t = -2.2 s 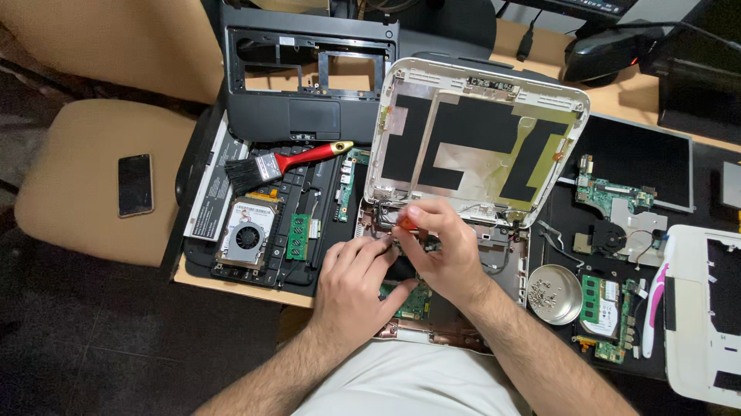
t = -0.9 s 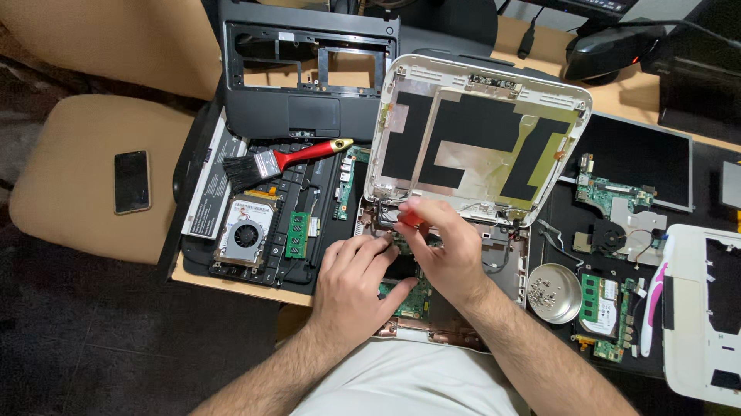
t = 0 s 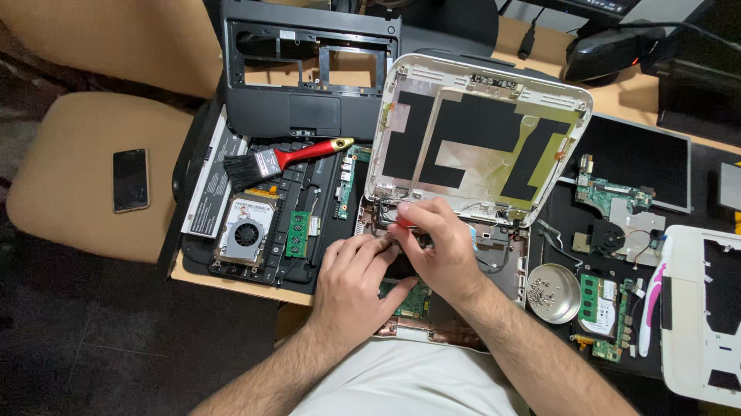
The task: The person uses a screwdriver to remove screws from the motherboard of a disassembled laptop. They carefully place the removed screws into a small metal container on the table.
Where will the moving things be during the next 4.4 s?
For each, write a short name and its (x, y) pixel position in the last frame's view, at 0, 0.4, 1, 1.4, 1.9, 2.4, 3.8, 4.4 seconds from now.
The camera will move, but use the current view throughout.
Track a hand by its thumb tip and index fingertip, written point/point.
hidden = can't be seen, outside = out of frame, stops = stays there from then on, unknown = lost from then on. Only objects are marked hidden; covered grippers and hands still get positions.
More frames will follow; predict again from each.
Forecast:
orange-red handled screwdriver: (403, 223) (408, 221) (410, 221) (410, 221) (406, 221) (404, 221) (523, 324) (491, 345)
left hand: (413, 277)/(397, 249) (411, 276)/(396, 248) (412, 278)/(397, 249) (412, 279)/(396, 252) (412, 278)/(397, 249) (412, 274)/(397, 249) (420, 291)/(399, 248) (398, 305)/(387, 276)
right hand: (397, 224)/(405, 208) (399, 227)/(411, 207) (401, 225)/(415, 209) (403, 223)/(416, 210) (404, 228)/(410, 213) (398, 222)/(404, 206) (519, 342)/(523, 307) (478, 353)/(480, 332)

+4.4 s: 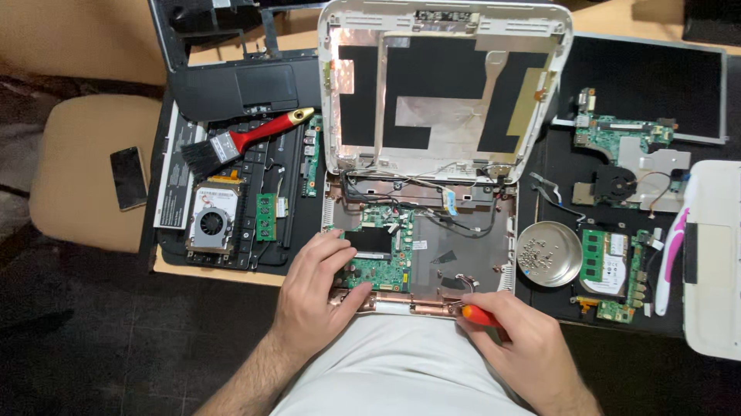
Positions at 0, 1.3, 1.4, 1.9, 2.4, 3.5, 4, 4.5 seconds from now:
orange-red handled screwdriver: (476, 314) (515, 360) (513, 363) (493, 358) (456, 340) (407, 239) (406, 232) (376, 228)
small silver cooling fan with black blades: (211, 224) (211, 224) (211, 224) (211, 224) (211, 224) (343, 216) stops
left hand: (368, 281)/(352, 252) (487, 297)/(486, 302) (488, 304)/(487, 305) (413, 348)/(410, 342) (224, 242)/(195, 237) (335, 235)/(345, 206) (337, 229)/(346, 197) (338, 223)/(337, 192)
right hand: (463, 323)/(464, 301) (489, 341)/(486, 333) (478, 348)/(504, 352) (456, 344)/(473, 356) (425, 315)/(400, 306) (412, 235)/(393, 200) (408, 232)/(389, 187) (382, 229)/(372, 202)

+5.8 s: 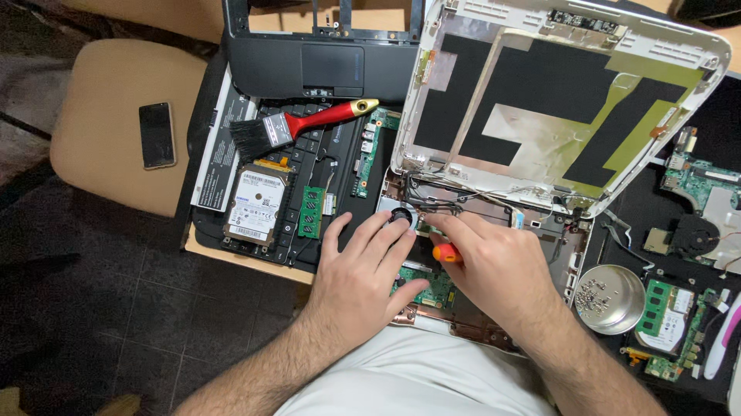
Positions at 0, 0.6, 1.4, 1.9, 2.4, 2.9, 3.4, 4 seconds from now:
orange-red handled screwdriver: (445, 253) (459, 318) (580, 395) (698, 355) (684, 322) (702, 325) (685, 319) (546, 298)
left hand: (426, 282)/(410, 236) (431, 282)/(412, 232) (441, 282)/(421, 237) (445, 287)/(416, 234) (439, 281)/(411, 233) (439, 278)/(415, 234) (441, 281)/(422, 250) (474, 297)/(470, 291)
right hand: (448, 245)/(433, 219) (455, 315)/(432, 289) (557, 397)/(543, 356) (666, 336)/(706, 329) (660, 307)/(703, 308) (677, 312)/(723, 313) (660, 306)/(701, 303) (531, 298)/(556, 281)

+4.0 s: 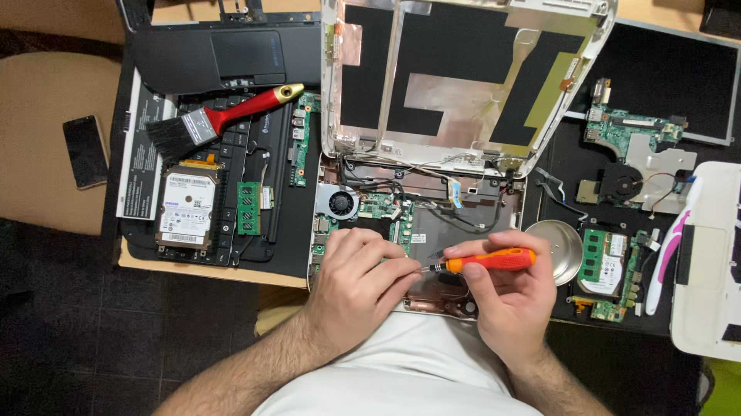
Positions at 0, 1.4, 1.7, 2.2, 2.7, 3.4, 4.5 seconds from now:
orange-red handled screwdriver: (486, 261) (370, 170) (349, 159) (343, 162) (340, 166) stops
small silver cooling fan with black blades: (339, 203) (333, 199) (333, 197) (330, 195) stops
left hand: (419, 271)/(415, 266) (384, 277)/(347, 219) (389, 280)/(346, 210) (388, 275)/(347, 207) (386, 273)/(345, 205) stops
right hand: (472, 264)/(494, 244) (354, 182)/(362, 142) (339, 170)/(341, 131) (334, 171)/(334, 134) (330, 174)/(329, 138) stops

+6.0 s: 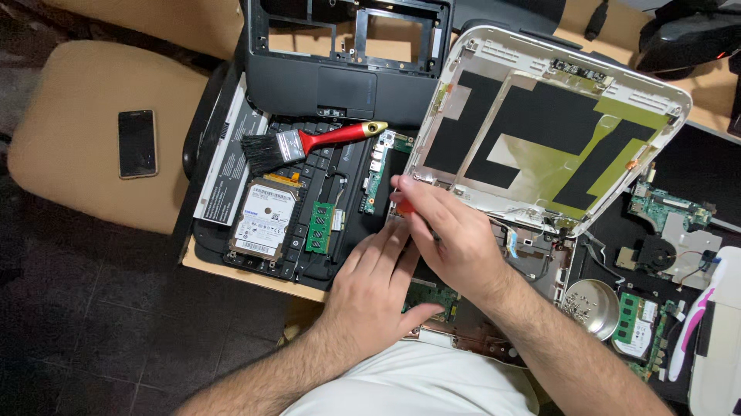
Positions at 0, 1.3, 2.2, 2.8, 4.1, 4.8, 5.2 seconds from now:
right hand: (412, 212)/(402, 184) (402, 208)/(410, 194) (400, 211)/(402, 190) (397, 213)/(408, 192) (407, 211)/(414, 195) (407, 210)/(416, 195) (407, 210)/(419, 191)

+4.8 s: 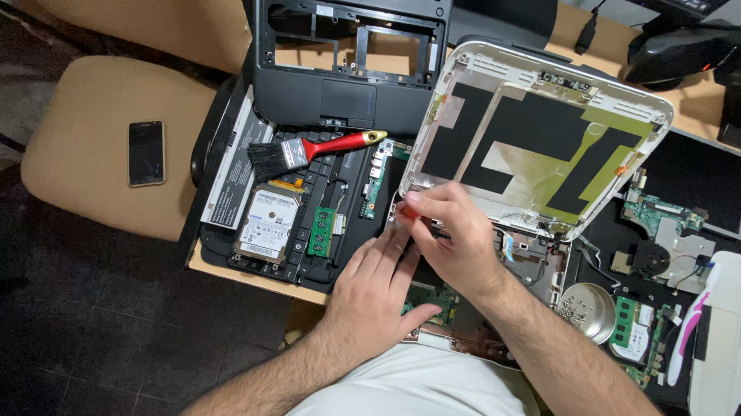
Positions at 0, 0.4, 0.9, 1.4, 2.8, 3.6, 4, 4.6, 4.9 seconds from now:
orange-red handled screwdriver: (406, 210) (409, 208) (413, 207) (431, 212) (400, 253) (411, 257) (408, 256) (413, 253) (406, 262)
left hand: (440, 309)/(416, 242) (440, 309)/(416, 247) (440, 308)/(416, 245) (428, 322)/(398, 271) (429, 324)/(399, 259) (430, 324)/(399, 262) (428, 324)/(397, 260) (427, 323)/(398, 258) (426, 323)/(395, 264)
right hand: (404, 213)/(412, 198) (404, 214)/(414, 194) (405, 211)/(416, 194) (425, 226)/(439, 188) (404, 258)/(399, 245) (411, 261)/(420, 252) (407, 261)/(416, 249) (404, 259)/(419, 245) (400, 268)/(413, 263)

